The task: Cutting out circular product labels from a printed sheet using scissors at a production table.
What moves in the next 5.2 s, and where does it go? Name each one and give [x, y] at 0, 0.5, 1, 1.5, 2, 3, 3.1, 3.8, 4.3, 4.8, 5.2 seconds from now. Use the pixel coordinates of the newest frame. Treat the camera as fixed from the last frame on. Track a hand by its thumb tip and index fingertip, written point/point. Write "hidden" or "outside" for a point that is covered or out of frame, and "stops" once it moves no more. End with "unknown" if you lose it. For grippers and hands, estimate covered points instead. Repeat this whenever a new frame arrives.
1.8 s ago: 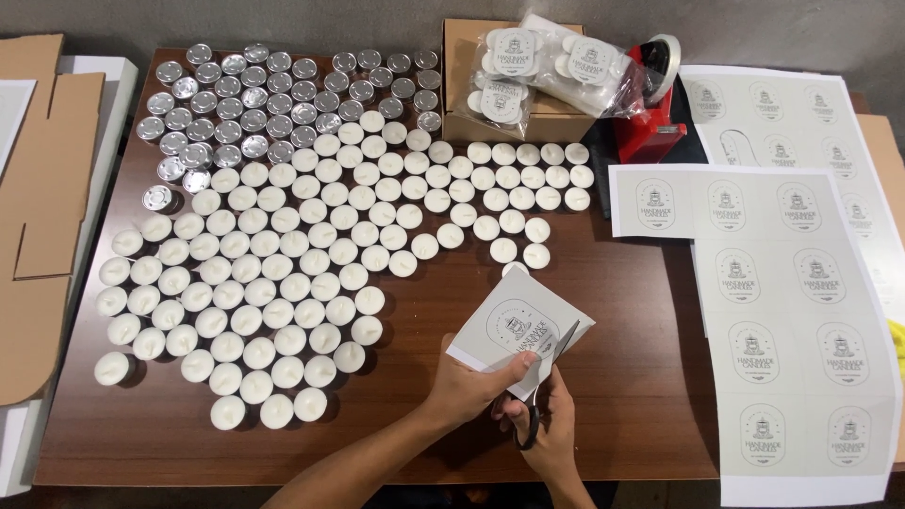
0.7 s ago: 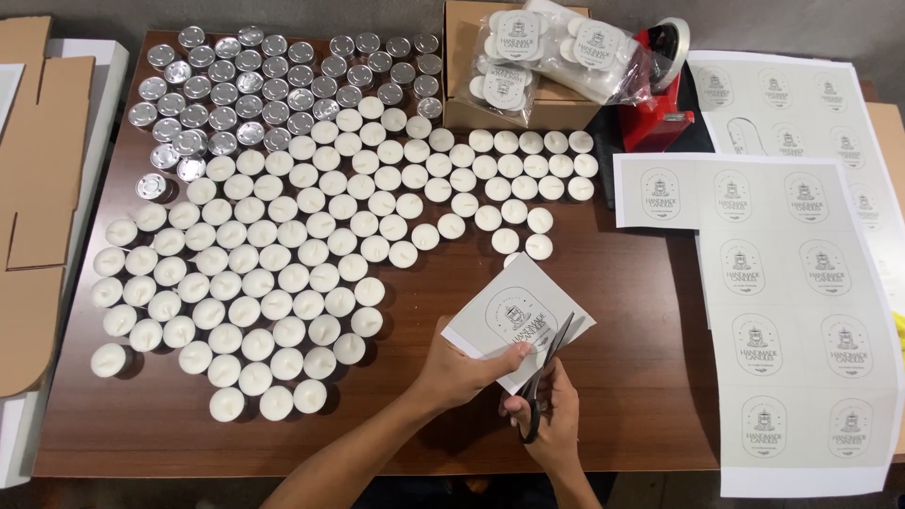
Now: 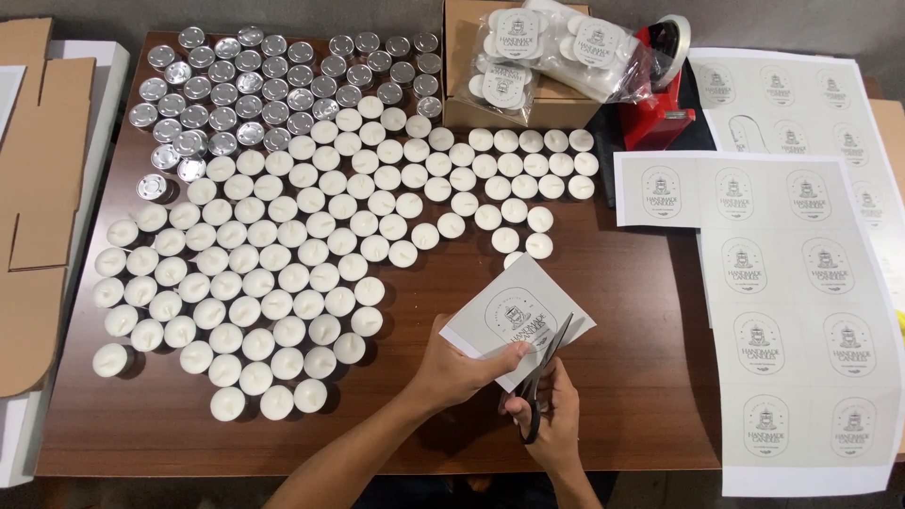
paper piece with one oval candle label: [518, 320] [515, 319] [515, 321] [515, 320] [512, 322] [501, 324] stops
left hand: [526, 348]/[527, 328] [524, 348]/[524, 326] [523, 351]/[521, 331] [522, 351]/[522, 331] [520, 353]/[519, 332] [507, 355]/[507, 335] [508, 355]/[509, 331] [508, 334]/[510, 318] [507, 335]/[509, 322] stops

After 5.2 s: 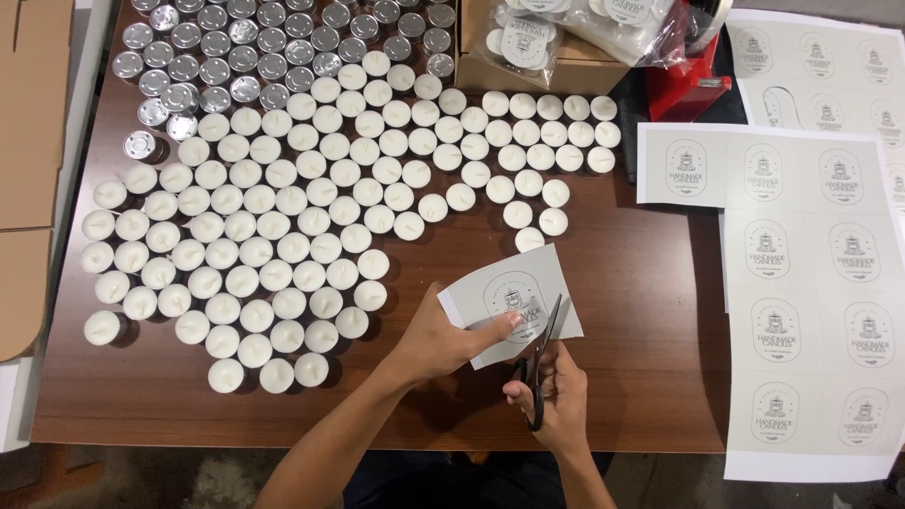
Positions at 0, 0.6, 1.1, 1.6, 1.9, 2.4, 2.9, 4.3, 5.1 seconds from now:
paper piece with one oval candle label: [512, 301] [505, 304] [503, 308] [500, 309] [498, 311] [497, 314] [498, 316] [506, 327] [508, 329]
left hand: [519, 320]/[521, 307] [510, 322]/[510, 310] [508, 325]/[506, 315] [505, 325]/[504, 316] [504, 327]/[499, 325] [500, 330]/[492, 327] [499, 333]/[494, 329] [505, 344]/[496, 339] [507, 347]/[506, 334]
right hand: [504, 386]/[521, 365] [501, 391]/[519, 368] [501, 392]/[518, 366] [498, 393]/[523, 375] [499, 396]/[521, 372] [495, 397]/[513, 366] [496, 397]/[510, 358] [500, 399]/[514, 340] [504, 398]/[516, 342]

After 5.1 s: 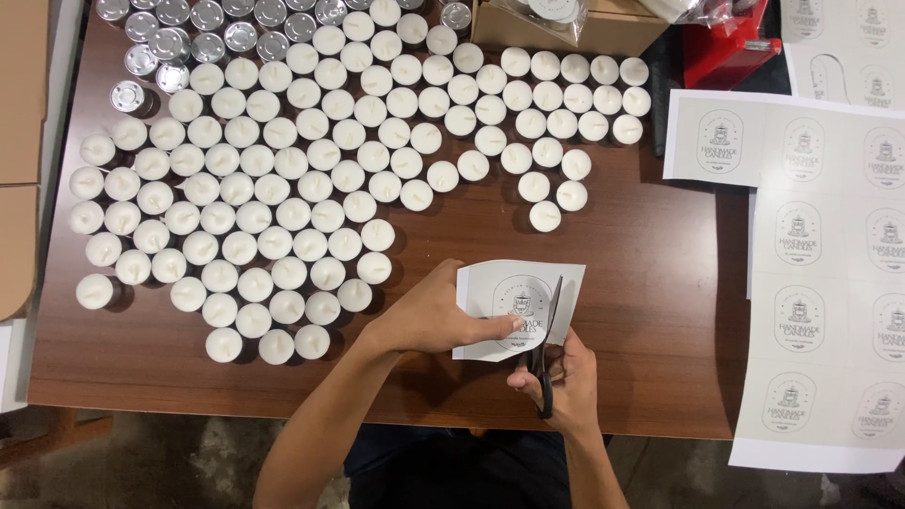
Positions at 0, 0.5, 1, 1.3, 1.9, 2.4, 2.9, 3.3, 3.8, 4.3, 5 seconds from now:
black-handled scissors: [544, 346] [546, 348] [548, 349] [547, 349] [548, 349] [545, 356] [579, 387] [577, 378] [569, 361] [563, 347] [562, 347]
paper piece with one oval candle label: [520, 307] [522, 309] [522, 315] [522, 315] [521, 316] [506, 298] [501, 282] [495, 281] [515, 302] [523, 316] [523, 319]
left hand: [519, 327]/[517, 313] [521, 331]/[518, 317] [521, 333]/[518, 316] [520, 335]/[517, 319] [520, 337]/[521, 314] [509, 317]/[516, 288] [507, 297]/[513, 273] [501, 300]/[509, 271] [517, 322]/[523, 291] [525, 337]/[534, 305] [527, 341]/[535, 315]
right hand: [512, 377]/[525, 320] [512, 377]/[524, 325] [513, 380]/[525, 328] [512, 377]/[526, 323] [514, 379]/[524, 327] [520, 396]/[543, 354] [571, 440]/[582, 396] [568, 432]/[576, 391] [554, 402]/[572, 370] [548, 391]/[570, 360] [547, 389]/[570, 365]

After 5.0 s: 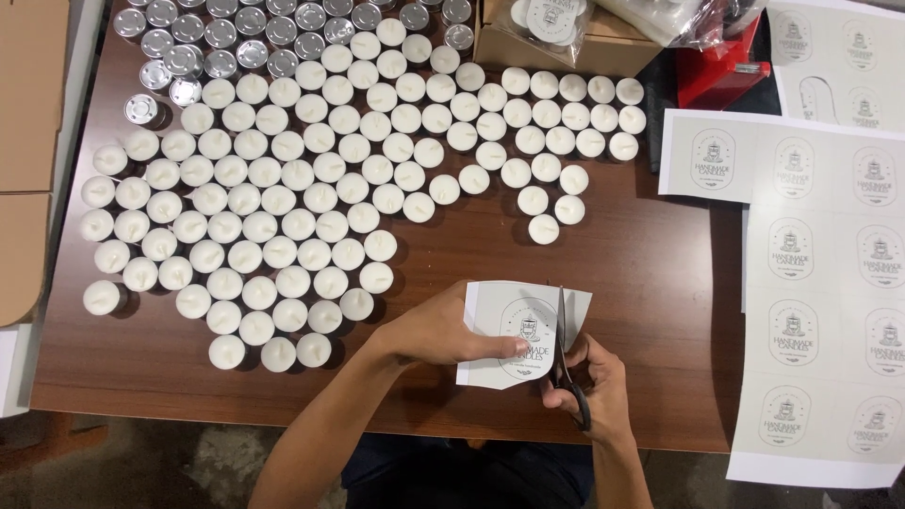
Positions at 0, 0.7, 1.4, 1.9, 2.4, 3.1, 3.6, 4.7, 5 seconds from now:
black-handled scissors: [563, 359] [561, 364] [567, 365] [566, 365] [566, 367] [568, 368] [569, 362] [570, 345] [571, 342]
left hand: [528, 352]/[536, 327] [520, 359]/[527, 336] [521, 361]/[524, 346] [522, 362]/[524, 346] [521, 363]/[522, 354] [521, 365]/[517, 361] [523, 365]/[517, 352] [530, 359]/[504, 337] [522, 351]/[506, 330]
right hand: [547, 400]/[570, 377] [550, 410]/[568, 377] [555, 412]/[575, 375] [556, 411]/[576, 377] [559, 419]/[576, 377] [563, 420]/[578, 375] [562, 412]/[579, 369] [562, 387]/[575, 343] [561, 385]/[574, 341]

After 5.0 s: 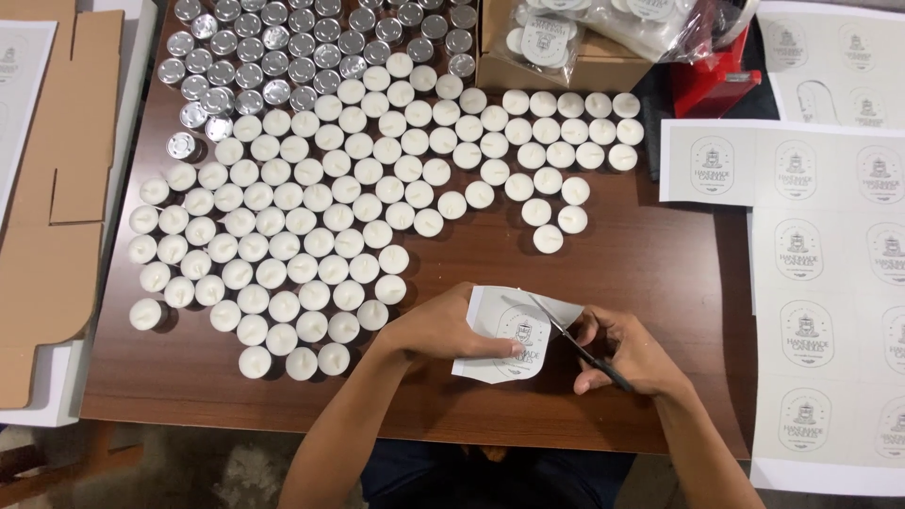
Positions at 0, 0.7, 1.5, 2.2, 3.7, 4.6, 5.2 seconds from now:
black-handled scissors: [577, 346] [545, 283] [551, 291] stops
paper piece with one oval candle label: [516, 332] [500, 235] [502, 242] [502, 242] [498, 248] stops
left hand: [523, 352]/[509, 334] [526, 254]/[514, 226] [523, 263]/[521, 241] [523, 265]/[522, 243] [523, 274]/[524, 254] [522, 277]/[522, 258] [520, 284]/[523, 259]
right hand: [569, 388]/[580, 345] [520, 311]/[546, 294] [532, 322]/[554, 299] [536, 325]/[559, 300] [534, 335]/[563, 308] stops

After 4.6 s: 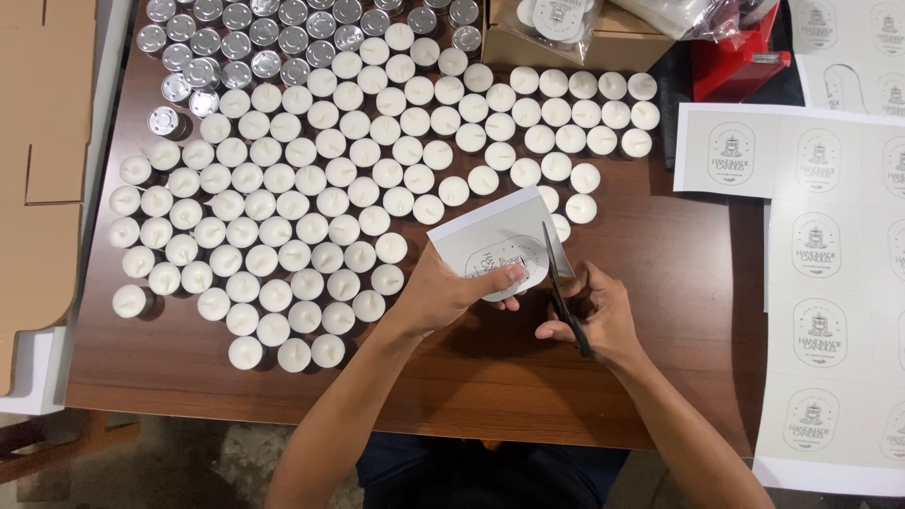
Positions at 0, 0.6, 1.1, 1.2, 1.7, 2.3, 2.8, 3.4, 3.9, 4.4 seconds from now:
right hand: [539, 330]/[567, 303] [539, 333]/[566, 301] [540, 343]/[564, 303] stops

